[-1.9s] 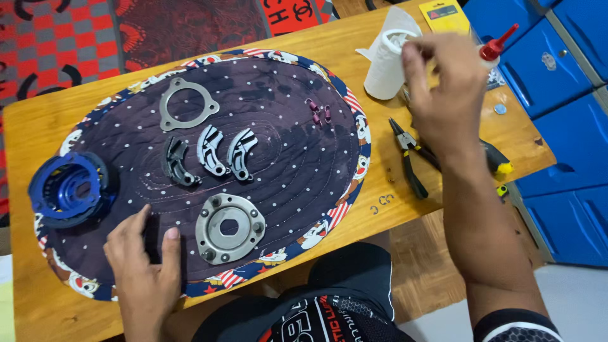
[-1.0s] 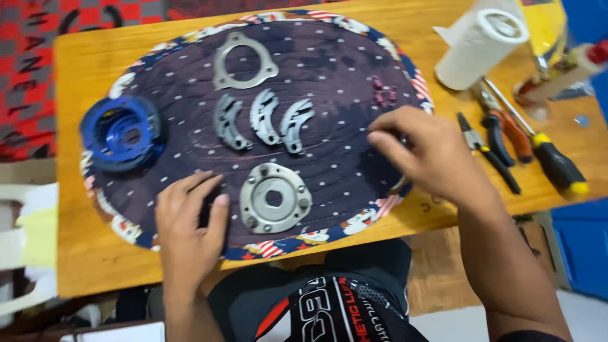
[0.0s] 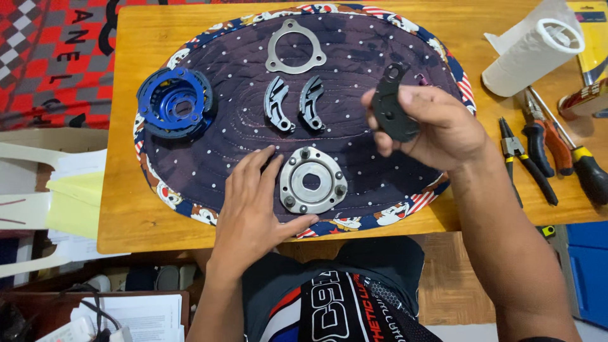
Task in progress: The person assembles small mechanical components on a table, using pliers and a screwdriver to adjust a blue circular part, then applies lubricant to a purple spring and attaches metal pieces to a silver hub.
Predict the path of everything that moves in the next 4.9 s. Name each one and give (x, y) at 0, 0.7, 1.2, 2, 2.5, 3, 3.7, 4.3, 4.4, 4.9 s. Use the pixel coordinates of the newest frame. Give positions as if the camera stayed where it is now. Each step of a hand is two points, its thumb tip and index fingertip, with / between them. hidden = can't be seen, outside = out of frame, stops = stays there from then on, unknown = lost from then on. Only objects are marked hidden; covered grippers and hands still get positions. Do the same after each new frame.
silver hub plate: (312, 181) (312, 181) (312, 181) (316, 184) (317, 183) (313, 186) (306, 215) (300, 212) (298, 210) (281, 193)
curved metal clutch shoe: (391, 105) (380, 132) (361, 154) (328, 142) (329, 143) (331, 146) (337, 173) (320, 169) (316, 179) (287, 154)
left hand: (313, 217)/(279, 156) (315, 218)/(284, 163) (301, 193)/(281, 145) (288, 164)/(280, 154) (299, 177)/(282, 175) (301, 161)/(321, 160) (262, 154)/(334, 177) (255, 155)/(323, 181) (252, 153)/(321, 170) (218, 155)/(273, 135)
right hand: (405, 93)/(370, 101) (392, 113)/(354, 134) (366, 147)/(346, 156) (323, 156)/(319, 128) (328, 158)/(316, 130) (328, 165)/(313, 132) (334, 189)/(312, 159) (320, 187)/(308, 152) (317, 201)/(312, 165) (335, 111)/(341, 103)

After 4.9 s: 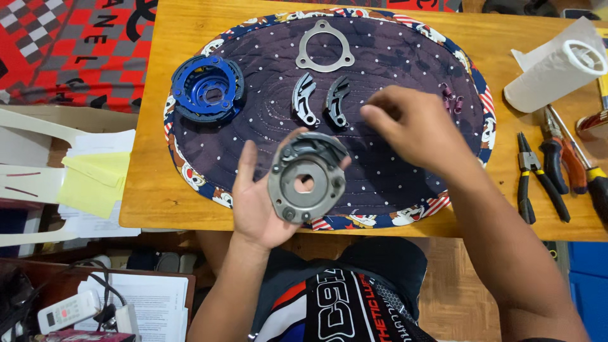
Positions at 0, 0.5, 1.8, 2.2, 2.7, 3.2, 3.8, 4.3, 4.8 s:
silver hub plate: (305, 183) (296, 179) (280, 181) (282, 182) (286, 184) (291, 188) (283, 182) (271, 180) (270, 180)
curved metal clutch shoe: (314, 146) (299, 142) (265, 147) (267, 147) (274, 151) (283, 153) (269, 148) (243, 156) (234, 183)
curved metal clutch shoe: (336, 100) (338, 100) (372, 148) (361, 139) (333, 165) (339, 155) (331, 148) (306, 164) (290, 148)
left hand: (249, 140)/(305, 126) (244, 146)/(295, 125) (229, 150)/(255, 130) (229, 151)/(264, 125) (236, 149)/(275, 123) (242, 149)/(287, 129) (229, 149)/(268, 124) (226, 163)/(259, 122) (223, 155)/(271, 126)
right hand: (365, 109)/(370, 102) (328, 126)/(344, 95) (379, 167)/(367, 128) (366, 149)/(366, 124) (340, 161)/(328, 158) (333, 159)/(332, 144) (340, 152)/(337, 134) (321, 185)/(315, 168) (335, 77)/(316, 60)

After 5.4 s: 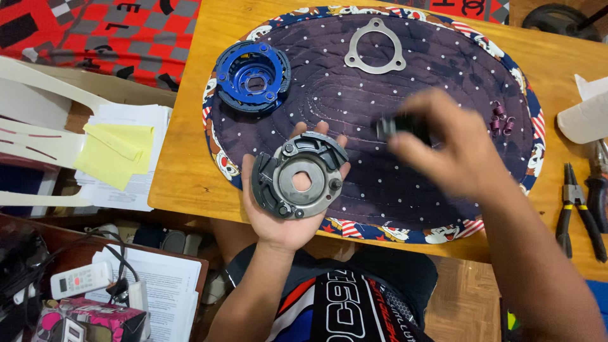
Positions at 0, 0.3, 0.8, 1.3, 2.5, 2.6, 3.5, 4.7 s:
silver hub plate: (302, 181) (307, 185) (309, 187) (302, 180) (398, 180) stops
curved metal clutch shoe: (265, 185) (272, 190) (274, 193) (268, 193) (385, 207) (386, 209) (386, 209) hidden
curved metal clutch shoe: (321, 146) (328, 151) (332, 155) (316, 146) (400, 153) stops
curved metal clutch shoe: (404, 128) (379, 190) (371, 190) (354, 195) (474, 173) (468, 167) stops
crumpled white tissue: hidden hidden hidden hidden outside outside outside (488, 185)
left hand: (245, 155)/(303, 124) (253, 156)/(310, 126) (257, 159)/(314, 130) (252, 165)/(290, 126) (409, 232)/(389, 144) (410, 235)/(387, 142) unknown
right hand: (394, 145)/(402, 115) (372, 207)/(376, 178) (367, 204)/(365, 172) (365, 204)/(366, 182) (450, 175)/(460, 150) (514, 150)/(530, 136) outside (471, 208)/(462, 203)

